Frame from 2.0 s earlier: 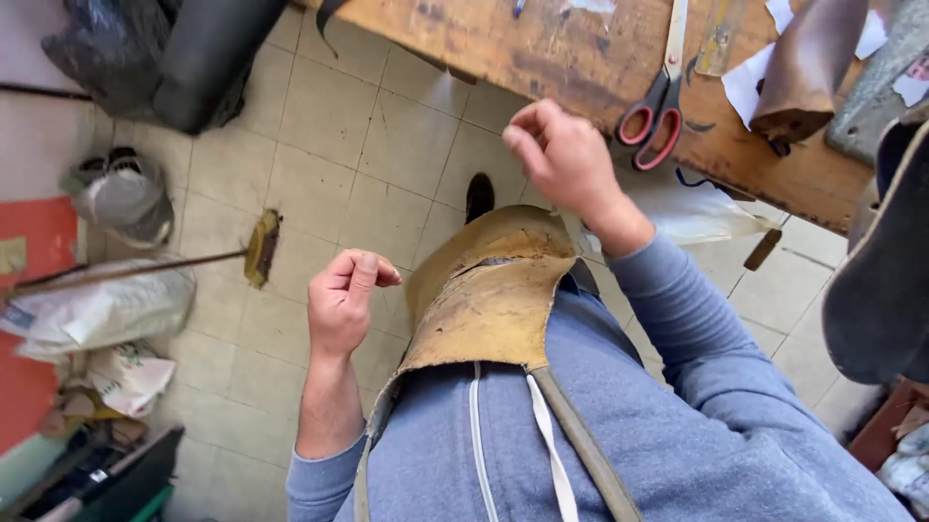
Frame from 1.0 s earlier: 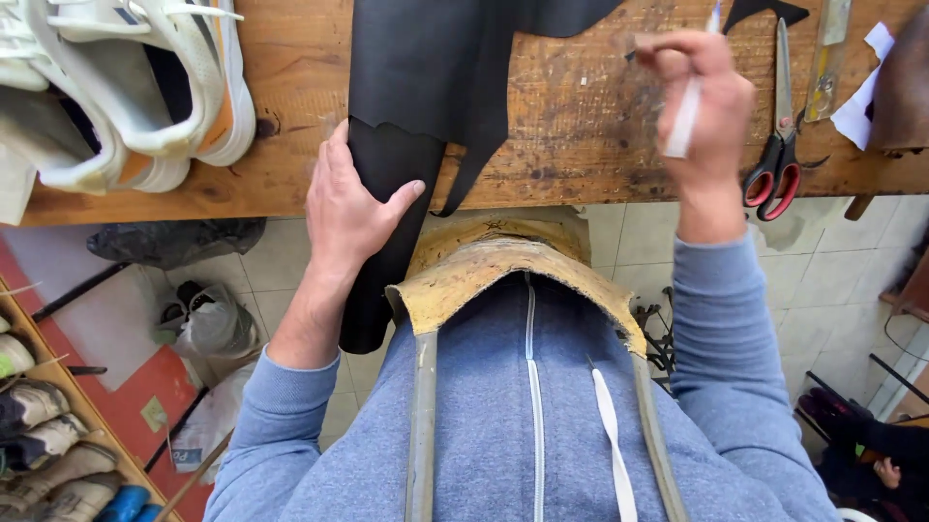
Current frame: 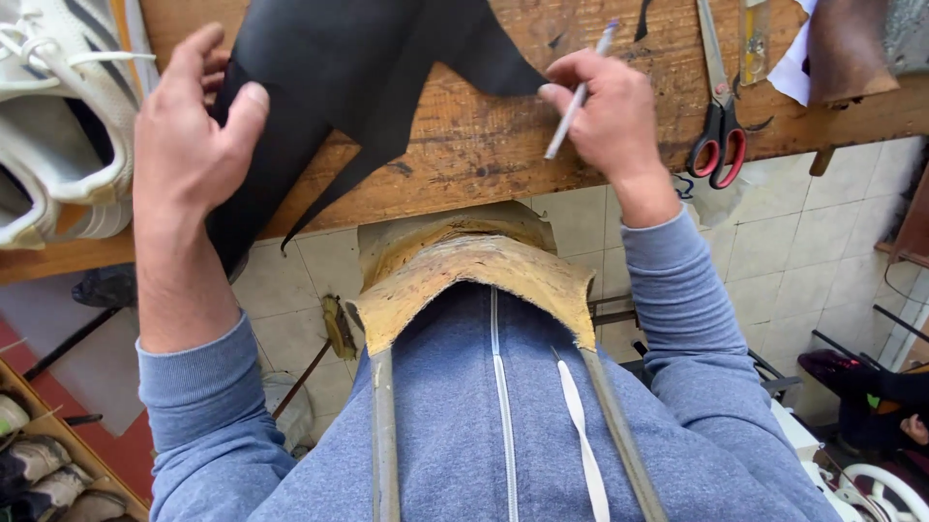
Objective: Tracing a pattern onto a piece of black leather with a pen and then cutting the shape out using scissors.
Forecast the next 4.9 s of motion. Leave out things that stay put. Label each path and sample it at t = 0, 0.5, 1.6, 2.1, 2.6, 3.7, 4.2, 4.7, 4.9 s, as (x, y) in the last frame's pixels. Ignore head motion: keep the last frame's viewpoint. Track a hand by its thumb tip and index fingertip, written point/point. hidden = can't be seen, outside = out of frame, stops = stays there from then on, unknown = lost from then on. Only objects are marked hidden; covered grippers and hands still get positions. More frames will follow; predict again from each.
black leather sheet: (341, 73) (366, 59) (517, 43) (508, 57) (498, 71) hidden hidden (639, 141) (599, 135)
clear ballpoint pen with blue tip: (581, 90) (682, 86) (887, 232) (708, 197) (645, 177) hidden hidden (823, 128) (686, 152)
small curved clear plastic template: hidden hidden (777, 218) (646, 184) (598, 157) (313, 141) (251, 37) (435, 98) (505, 121)
left hand: (254, 88)/(218, 26) (355, 6)/outside outside unknown
right hand: (544, 87)/(549, 75) (631, 96)/(656, 62) (796, 211)/(802, 207) (646, 183)/(658, 178) (594, 167)/(610, 158) unknown

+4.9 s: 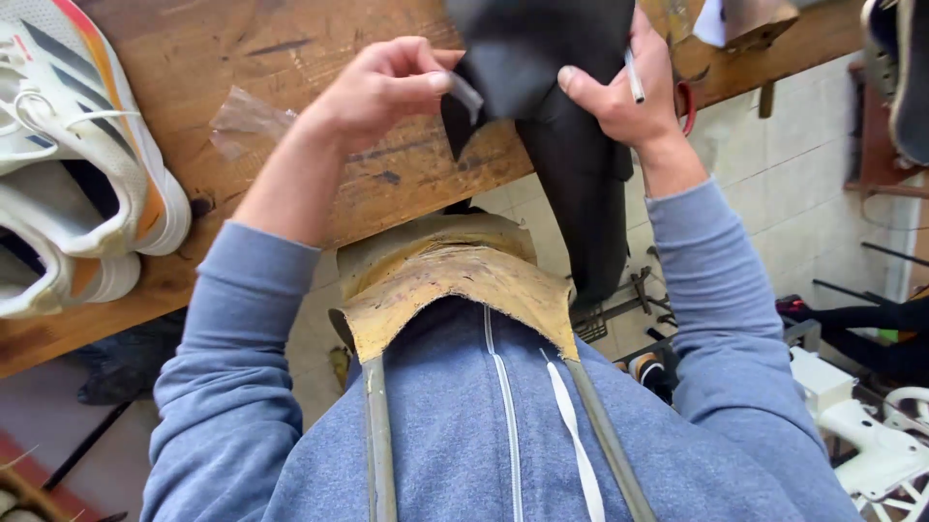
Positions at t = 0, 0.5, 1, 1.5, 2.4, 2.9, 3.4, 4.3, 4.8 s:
black leather sheet: (552, 87) (524, 102) (441, 128) (531, 95) (528, 103) stops
clear ballpoint pen with blue tip: (631, 70) (587, 89) (533, 52) (607, 6) (465, 107) (435, 120) (459, 115) (451, 158) (451, 154)
small curved clear plastic template: (464, 94) (452, 116) (312, 160) (393, 139) (401, 123) (386, 117) (390, 121) stops
left hand: (443, 85)/(428, 82) (440, 109)/(431, 115) (297, 153)/(292, 163) (376, 132)/(376, 137) (385, 130)/(385, 132) (342, 163)/(340, 155) (405, 172)/(392, 135) (393, 205)/(391, 184) (432, 182)/(415, 142)
right hand: (563, 70)/(588, 11) (535, 103)/(611, 36) (465, 73)/(535, 22) (559, 7)/outside (425, 116)/(421, 86) (401, 115)/(409, 102) (421, 95)/(427, 86) (426, 161)/(411, 139) (431, 153)/(411, 133)

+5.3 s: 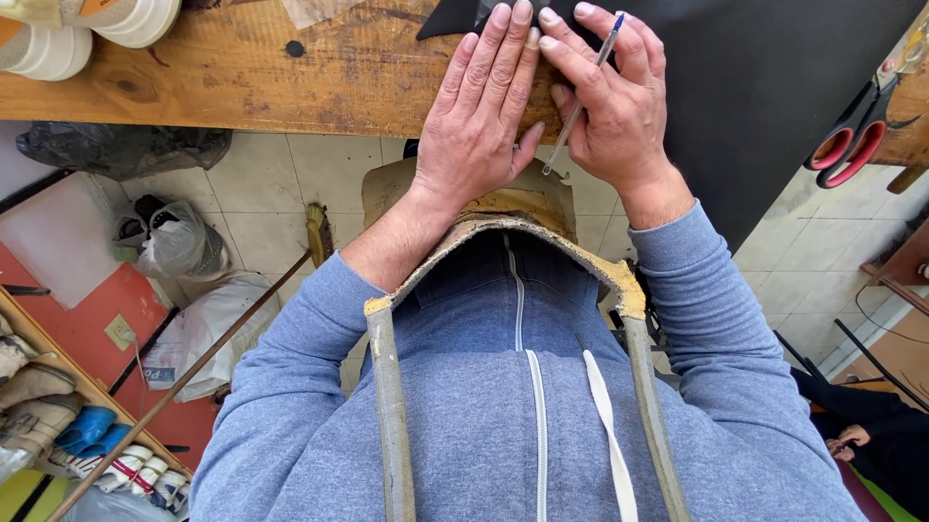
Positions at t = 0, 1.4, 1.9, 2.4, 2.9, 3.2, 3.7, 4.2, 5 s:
clear ballpoint pen with blue tip: (584, 94) (595, 94) (594, 93) (590, 102) (654, 107) (691, 96) (592, 84) stops
left hand: (545, 117)/(536, 34) (530, 90)/(539, 24) (528, 90)/(538, 22) (534, 86)/(538, 18) (539, 82)/(542, 16) (537, 82)/(542, 16) (535, 83)/(539, 16) (477, 51)/(472, 5) (441, 39)/(476, 5)
right hand: (557, 79)/(544, 39) (565, 76)/(556, 37) (563, 82)/(557, 37) (560, 86)/(551, 49) (628, 98)/(614, 32) (632, 51)/(604, 11) (572, 71)/(545, 45) (581, 65)/(551, 47) (574, 64)/(552, 49)

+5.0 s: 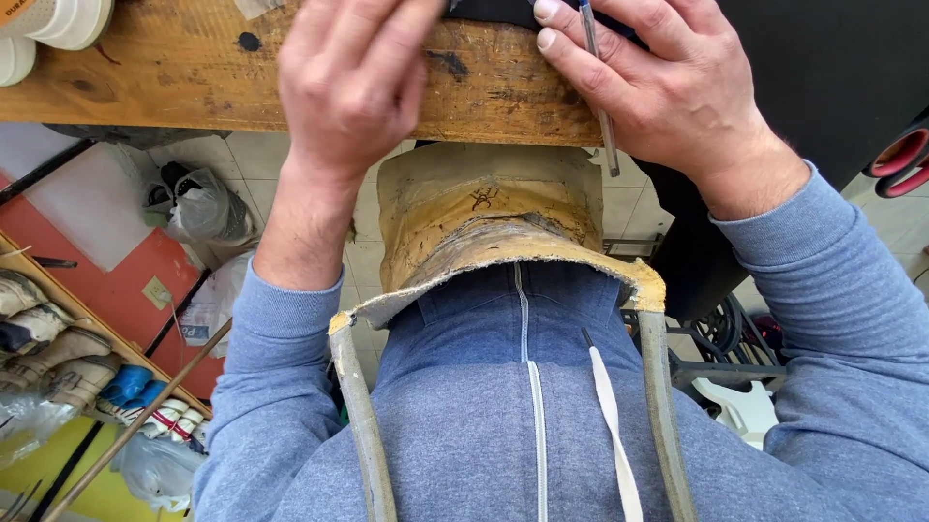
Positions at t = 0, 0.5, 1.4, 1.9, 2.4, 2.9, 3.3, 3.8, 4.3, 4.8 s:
clear ballpoint pen with blue tip: (598, 80) (596, 80) (665, 21) outside outside outside outside outside stops
left hand: (403, 27)/outside (490, 25)/outside (503, 12)/outside (509, 1)/outside outside outside stops

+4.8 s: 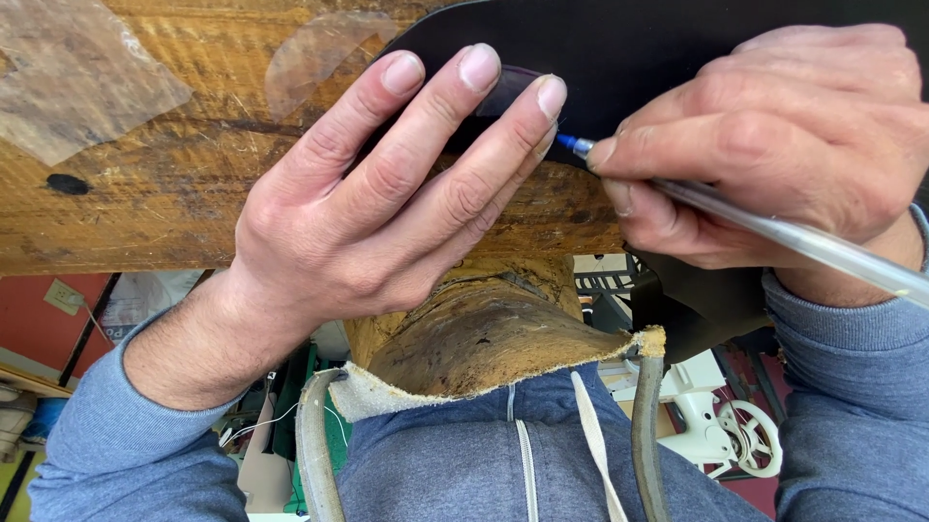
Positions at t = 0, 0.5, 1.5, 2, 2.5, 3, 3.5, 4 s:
clear ballpoint pen with blue tip: (755, 220) (757, 194) (751, 184) (747, 178) (746, 216) (797, 161) (684, 231) (653, 240)
left hand: (500, 179)/(551, 104) (500, 183)/(550, 106) (504, 170)/(551, 108) (506, 168)/(552, 103) (506, 167)/(554, 103) (505, 170)/(557, 110) (489, 218)/(555, 133) (483, 214)/(554, 149)
right hand: (595, 169)/(592, 149) (614, 150)/(629, 161) (611, 141)/(600, 113) (617, 153)/(600, 123) (628, 165)/(603, 133) (706, 131)/(685, 98) (617, 214)/(598, 169) (627, 212)/(588, 163)

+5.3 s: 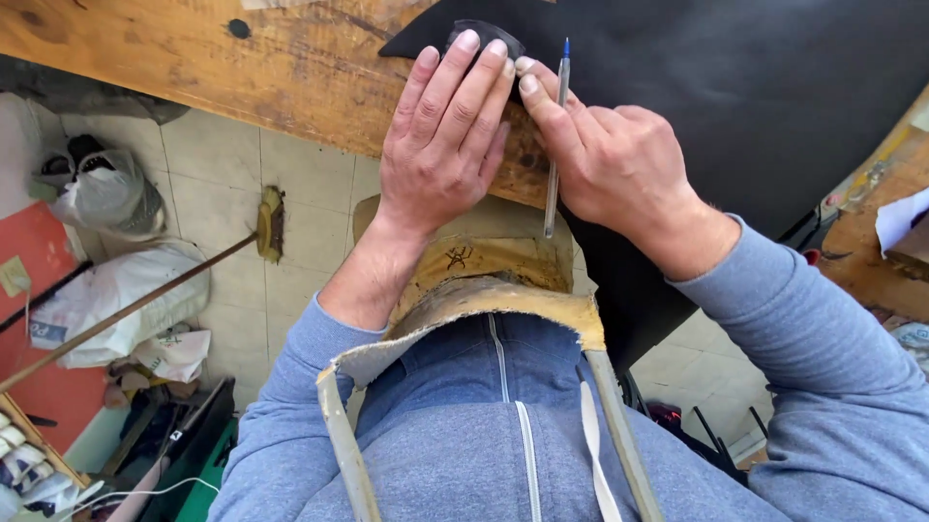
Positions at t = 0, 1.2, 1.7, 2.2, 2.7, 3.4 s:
clear ballpoint pen with blue tip: (557, 138) (571, 134) (571, 135) (697, 57) outside (629, 6)
left hand: (505, 118)/(510, 64) (499, 113)/(515, 52) (499, 112)/(514, 56) (488, 111)/(515, 53) (490, 77)/(508, 44) (489, 70)/(512, 42)
right hand: (564, 124)/(526, 76) (572, 117)/(543, 80) (563, 119)/(539, 81) (669, 73)/(618, 29) (564, 33)/(555, 21) (546, 59)/(580, 65)

